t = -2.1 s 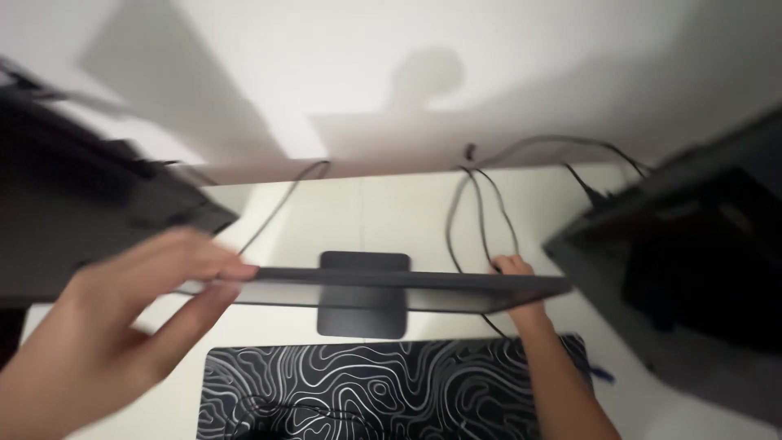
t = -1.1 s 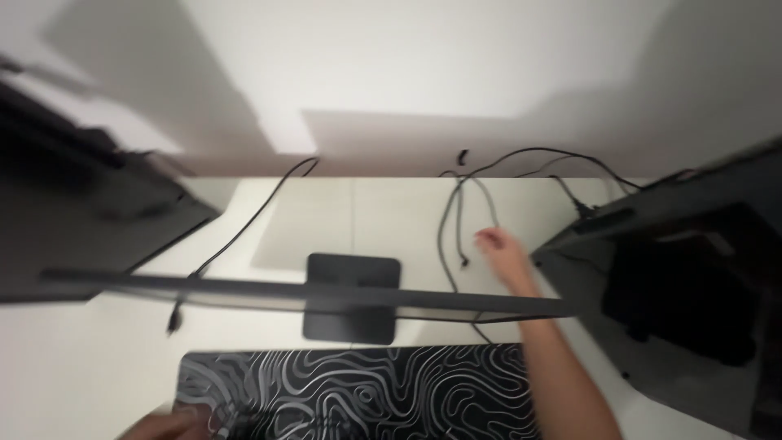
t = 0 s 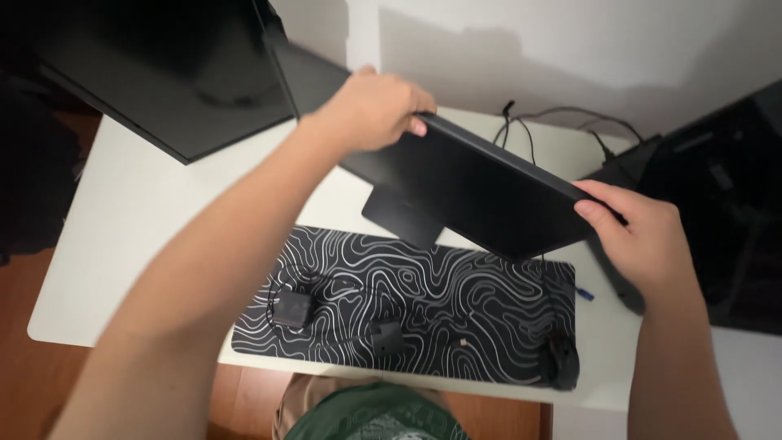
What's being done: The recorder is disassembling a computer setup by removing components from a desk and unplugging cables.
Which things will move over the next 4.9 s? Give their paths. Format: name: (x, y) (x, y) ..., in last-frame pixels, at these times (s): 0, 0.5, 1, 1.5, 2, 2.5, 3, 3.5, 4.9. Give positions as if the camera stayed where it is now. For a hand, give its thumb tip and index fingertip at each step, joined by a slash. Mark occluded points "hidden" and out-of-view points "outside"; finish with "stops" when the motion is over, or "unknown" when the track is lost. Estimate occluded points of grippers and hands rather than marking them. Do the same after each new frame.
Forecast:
black Samsung monitor: (440, 169) (458, 221) (457, 199) (431, 225) (447, 228) stops
black monitor stand: (406, 214) (413, 233) (462, 234) (443, 224) (394, 215) stops
small black cube speaker: (292, 307) (292, 307) (292, 307) (292, 307) (292, 305) (274, 308) (111, 264) (12, 267) (107, 238)
small black cube speaker: (386, 337) (386, 337) (386, 337) (378, 342) (369, 347) (360, 352) (202, 279) (137, 254) (184, 223)
left hand: (426, 130)/(429, 113) (451, 148)/(463, 145) (454, 139)/(472, 145) (456, 145)/(481, 146) (305, 313)/(292, 270) (273, 332)/(276, 295) (120, 282)/(107, 251) (40, 277)/(5, 253) (127, 244)/(94, 223)
right hand: (577, 207)/(578, 184) (502, 337)/(523, 309) (415, 340)/(435, 321) (421, 352)/(431, 323) (401, 373)/(405, 349) (340, 373)/(375, 334) (183, 303)/(210, 255) (117, 276)/(144, 230) (189, 246)/(167, 213)

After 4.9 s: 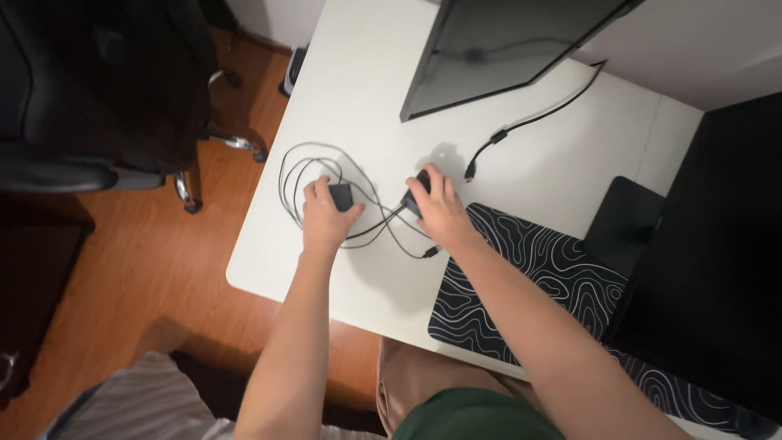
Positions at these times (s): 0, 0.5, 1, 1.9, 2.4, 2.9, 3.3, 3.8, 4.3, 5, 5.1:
black Samsung monitor: (709, 257) (709, 257) (714, 228) (604, 223) (584, 238) (562, 254) (564, 257) (579, 258) (576, 265) (559, 278) (553, 280)
black monitor stand: (623, 226) (623, 226) (638, 230) (664, 238) (732, 353) (670, 390) (657, 388) (649, 390) (646, 398) stops
small black cube speaker: (418, 196) (437, 194) stops
left hand: (363, 209)/(326, 178) (529, 222)/(529, 181) outside outside outside (620, 219)/(657, 181) (624, 217)/(658, 184) (643, 221)/(682, 189) (633, 232)/(671, 198) (573, 226)/(592, 196) (576, 223)/(583, 198)
right hand: (421, 222)/(409, 182) (493, 331)/(493, 311) (680, 396)/(665, 387) (685, 243)/(694, 221) (747, 340)/(758, 316) (663, 368)/(676, 349) (665, 339)/(670, 350) (653, 333)/(664, 358) (652, 343)/(659, 357) (641, 336)/(661, 348) (633, 334)/(655, 348)

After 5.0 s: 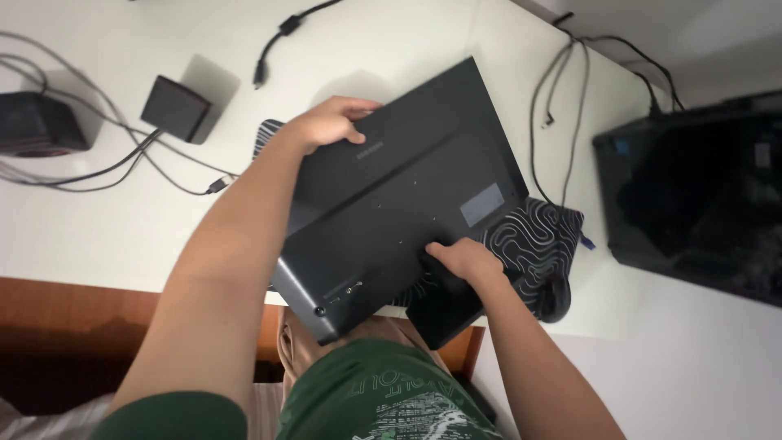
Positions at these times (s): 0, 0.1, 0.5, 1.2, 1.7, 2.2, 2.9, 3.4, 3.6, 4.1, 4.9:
black Samsung monitor: (391, 202) (383, 204) (371, 203) (370, 201) (392, 168) (449, 120) (468, 119) (606, 152) (728, 181) (519, 164) (693, 286)
black monitor stand: (442, 306) (437, 304) (430, 301) (431, 303) (429, 285) (433, 252) (448, 262) (473, 272) (493, 270) (524, 269) (552, 277)
left hand: (356, 139)/(379, 104) (361, 136)/(373, 108) (372, 131)/(364, 111) (368, 117)/(362, 114) (444, 60)/(427, 56) (649, 30)/(606, 10) outside unknown
right hand: (429, 250)/(454, 258) (422, 248)/(449, 258) (415, 247)/(441, 262) (412, 246)/(438, 264) (427, 229)/(444, 244) (442, 194)/(442, 209) (456, 203)/(450, 213) (470, 265)/(472, 256) (484, 284)/(490, 266) (530, 287)/(523, 264) (578, 207)/(533, 181)

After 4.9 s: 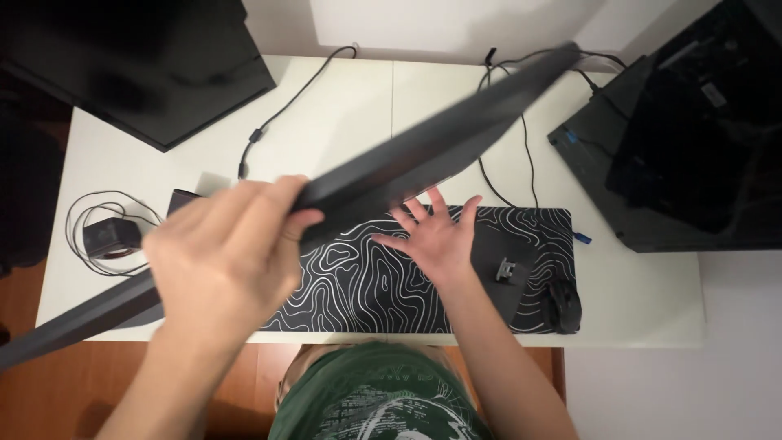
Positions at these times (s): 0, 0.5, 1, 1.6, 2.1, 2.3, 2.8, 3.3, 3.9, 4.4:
black Samsung monitor: (336, 202) (319, 250) (319, 243) (331, 248) (340, 272) (342, 275) (324, 254) (324, 244) (340, 253) (354, 258)
black monitor stand: (499, 271) (499, 271) (499, 271) (499, 271) (499, 271) (499, 271) (499, 271) (499, 271) (513, 252) (555, 280)
left hand: (304, 198)/(290, 180) (329, 295)/(340, 249) (341, 302)/(347, 266) (359, 305)/(364, 274) (373, 324)/(379, 300) (385, 330)/(387, 310) (385, 302)/(392, 285) (386, 297)/(394, 284) (396, 309)/(403, 286) (470, 271)/(466, 260)
right hand: (473, 196)/(418, 185) (421, 192)/(390, 176) (407, 205)/(377, 185) (431, 194)/(408, 188) (459, 202)/(445, 207) (450, 202)/(441, 212) (418, 180)/(416, 176) (417, 180)/(415, 174) (499, 293)/(512, 250) (551, 294)/(549, 260)

